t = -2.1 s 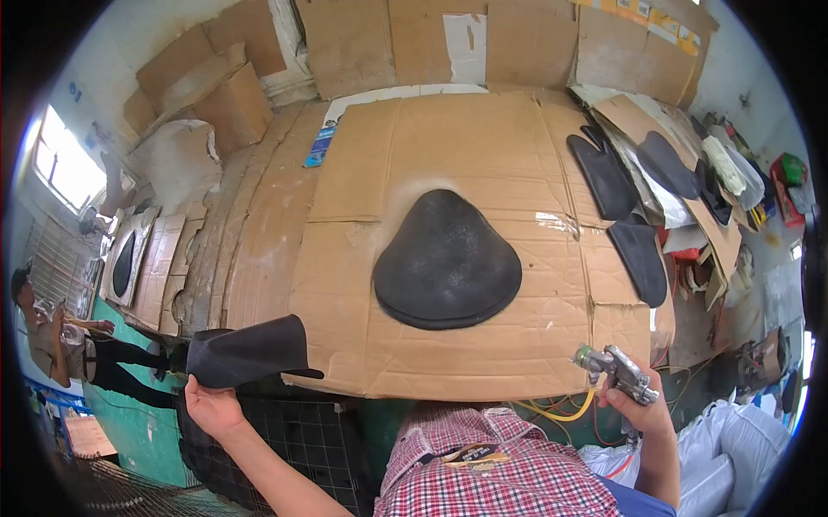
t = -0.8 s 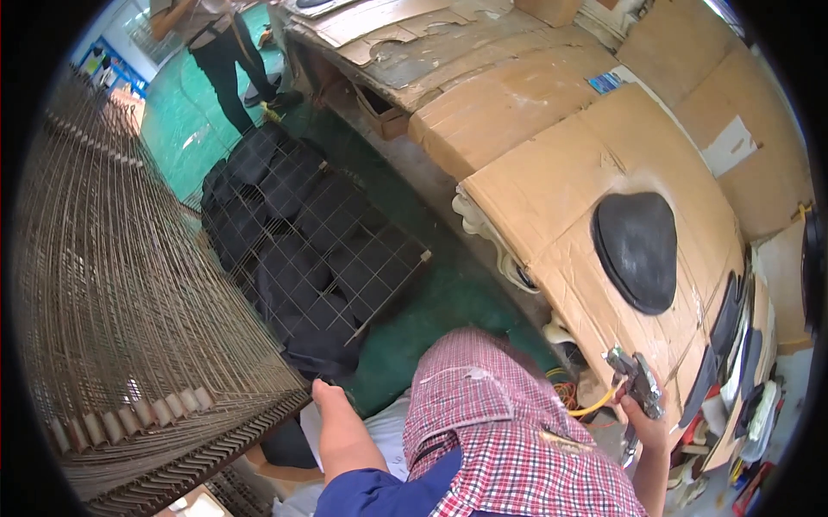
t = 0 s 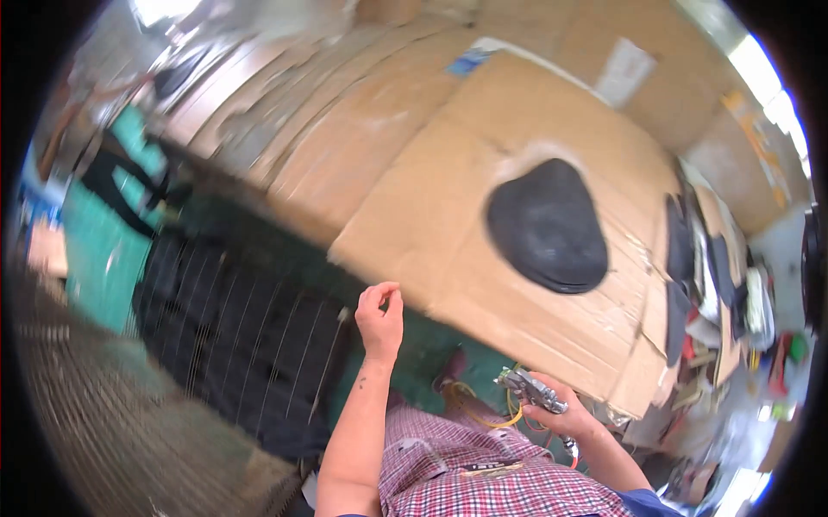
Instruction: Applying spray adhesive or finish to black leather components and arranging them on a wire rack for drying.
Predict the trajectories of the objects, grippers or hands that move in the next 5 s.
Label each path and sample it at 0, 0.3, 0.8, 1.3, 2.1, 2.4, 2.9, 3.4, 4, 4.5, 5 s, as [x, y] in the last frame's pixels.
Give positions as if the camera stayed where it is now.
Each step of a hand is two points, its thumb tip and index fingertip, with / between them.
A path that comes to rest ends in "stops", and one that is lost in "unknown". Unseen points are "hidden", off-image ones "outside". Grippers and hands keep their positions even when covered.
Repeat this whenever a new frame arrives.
metal spray gun: [533, 390] [628, 370] [631, 320] [596, 268] hidden hidden hidden hidden hidden hidden hidden
black leather piece: [292, 437] [292, 437] [292, 437] [292, 437] [292, 437] [292, 437] [297, 440] [301, 443] [300, 412] [299, 412] [291, 407]
black leather piece: [549, 226] [550, 225] [585, 186] [394, 134] [251, 333] [293, 332] stops
left hand: [395, 293]/[394, 289] [486, 226]/[482, 220] [543, 130]/[553, 133] [322, 161]/[339, 132] [248, 389]/[242, 387] [309, 403]/[313, 408] [316, 457]/[317, 463] [309, 466]/[312, 463] [315, 451]/[316, 452] [314, 458]/[313, 453] [292, 429]/[276, 435]
right hand: [526, 413]/[525, 380] [603, 387]/[611, 363] [606, 337]/[611, 319] [539, 301]/[549, 267] [266, 291]/[257, 271] [309, 283]/[305, 264] [304, 417]/[304, 414] [306, 419]/[308, 415] [268, 379]/[268, 378] stops

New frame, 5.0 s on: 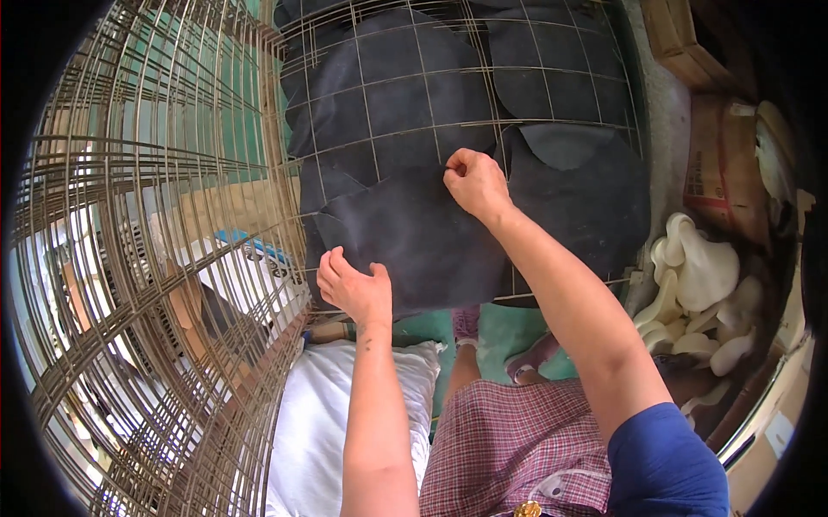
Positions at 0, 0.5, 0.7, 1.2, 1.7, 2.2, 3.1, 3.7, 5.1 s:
black leather piece: [414, 243] [415, 246] [419, 244] [405, 237] [398, 236] [387, 237] [387, 237] [387, 237] hidden
black leather piece: [578, 196] [578, 196] [578, 196] [578, 196] [572, 215] [564, 228] [588, 190] [596, 261] hidden
left hand: [371, 267]/[338, 250] [321, 285]/[321, 277] [323, 272]/[311, 270] [299, 250]/[295, 246] [303, 258]/[298, 245] [507, 236]/[490, 216] [547, 248]/[537, 233] [556, 345]/[550, 328] [724, 417]/[710, 418]
right hand: [454, 172]/[453, 169] [455, 168]/[455, 164] [455, 166]/[456, 162] [458, 159]/[458, 157] [568, 153]/[571, 143] [543, 142]/[545, 138] [633, 273]/[636, 262] [687, 495]/[699, 488] outside

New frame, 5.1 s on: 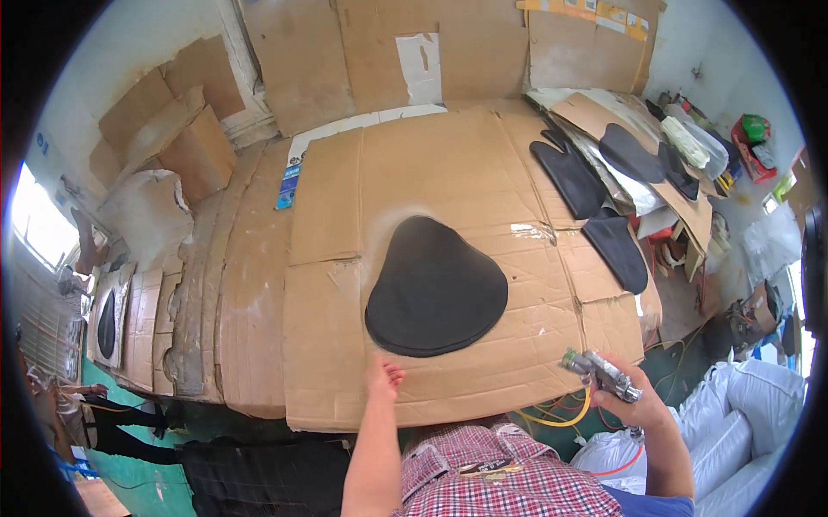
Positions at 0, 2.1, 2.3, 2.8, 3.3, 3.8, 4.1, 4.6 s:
metal spray gun: [605, 376] [640, 347] [655, 347] [644, 350] [642, 297] [446, 302] [443, 300] [413, 385]
black leather piece: [435, 287] [435, 287] [431, 291] [431, 290] [437, 278] [435, 249] [383, 200] [206, 444]
left hand: [377, 354]/[387, 363] [378, 331]/[371, 327] [376, 331]/[374, 330] [380, 327]/[367, 325] [396, 314]/[387, 302] [386, 257]/[381, 251] [299, 226]/[301, 209] [215, 479]/[197, 458]
right hand: [594, 400]/[590, 361] [627, 377]/[619, 337] [639, 381]/[632, 341] [636, 381]/[627, 340] [632, 334]/[625, 301] [443, 318]/[439, 321] [442, 313]/[429, 304] [434, 394]/[408, 382]

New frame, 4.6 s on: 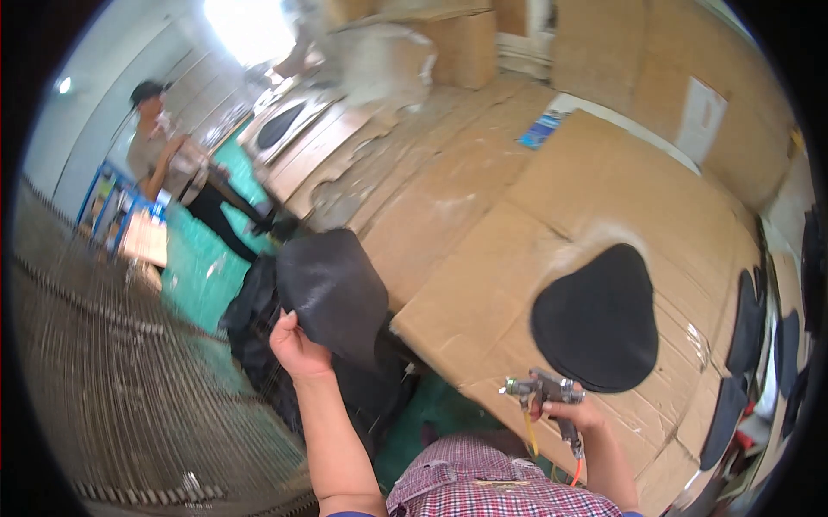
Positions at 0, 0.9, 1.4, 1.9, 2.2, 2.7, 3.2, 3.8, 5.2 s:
metal spray gun: [546, 389] [420, 418] [529, 440] [659, 511] outside outside [660, 510] [674, 512] [608, 345]
black leather piece: [331, 292] [276, 397] hidden hidden hidden hidden hidden hidden hidden
black leather piece: [596, 319] [596, 319] [596, 319] [596, 319] [596, 319] [596, 319] [604, 320] [605, 321] [618, 214]
left hand: [295, 317]/[293, 287] [302, 417]/[295, 416] [354, 395]/[347, 392] [406, 315]/[397, 305] [423, 318]/[415, 308] [461, 314]/[459, 304] [531, 316]/[529, 303] [537, 306]/[538, 303] [543, 171]/[555, 156]
right hand: [544, 408]/[532, 379] [416, 435]/[415, 413] [517, 462]/[530, 428] outside/[664, 491] outside/[649, 499] outside/[673, 495] outside/[669, 486] outside/[682, 491] [603, 352]/[597, 343]

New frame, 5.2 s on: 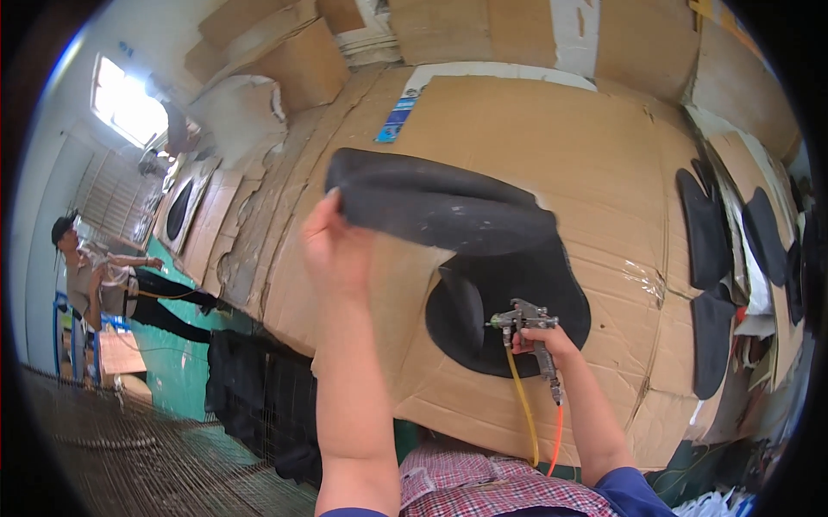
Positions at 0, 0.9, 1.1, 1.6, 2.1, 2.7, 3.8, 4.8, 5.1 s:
metal spray gun: [527, 322] [375, 442] [374, 437] [373, 438] [385, 440] [491, 435] [577, 509] [625, 502] [620, 502]
black leather piece: [440, 203] [273, 422] [258, 408] [266, 406] [266, 406] hidden hidden hidden hidden
wire grid rack: hidden hidden hidden hidden hidden [246, 448] [267, 418] stops
left hand: [330, 202]/[342, 175] [246, 417]/[239, 414] [256, 418]/[249, 417] [298, 441]/[293, 440] outside [329, 403]/[324, 399] [329, 350]/[326, 342] [432, 302]/[431, 293] [435, 302]/[431, 293]
right hand: [522, 332]/[514, 323] [378, 457]/[371, 439] [375, 451]/[372, 432] [374, 454]/[370, 434] [395, 460]/[377, 438] [487, 458]/[483, 425] outside/[578, 486] outside/[629, 474] outside/[628, 477]

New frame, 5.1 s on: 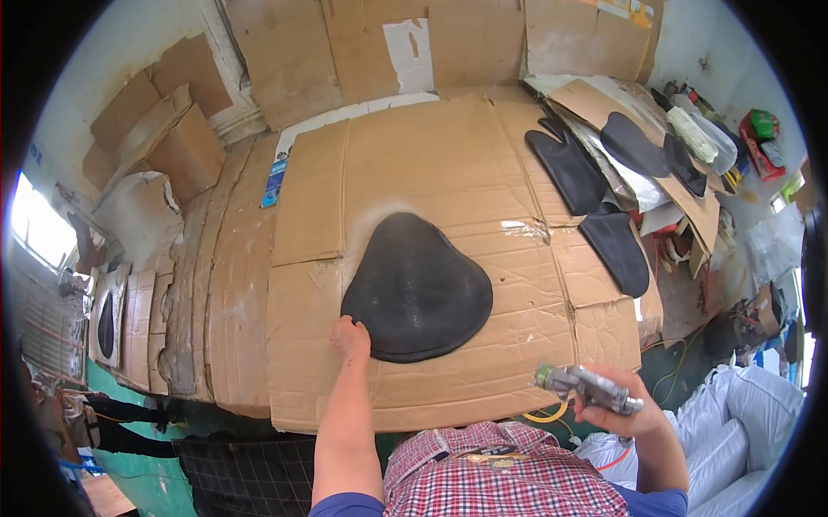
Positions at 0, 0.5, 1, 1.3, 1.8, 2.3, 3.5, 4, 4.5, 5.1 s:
metal spray gun: [593, 386] [633, 339] [623, 355] [514, 360] [408, 332] [408, 328] [391, 475] [589, 383] [601, 406] [592, 417]
black leather piece: [417, 290] [419, 289] [414, 287] [408, 291] [416, 272] [242, 344] outside hidden hidden hidden
left hand: [356, 325]/[350, 320] [355, 327]/[351, 326] [356, 323]/[354, 323] [353, 325]/[350, 324] [359, 280]/[356, 277] [191, 384]/[189, 360] outside [284, 466]/[267, 472] [291, 400]/[263, 399] [310, 376]/[290, 366]
right hand: [589, 409]/[583, 364] [619, 374]/[617, 330] [613, 381]/[609, 340] [515, 380]/[500, 352] [408, 341]/[400, 340] [409, 339]/[398, 330] [403, 492]/[384, 465] [570, 415]/[566, 370] [585, 432]/[587, 382] [571, 442]/[582, 392]

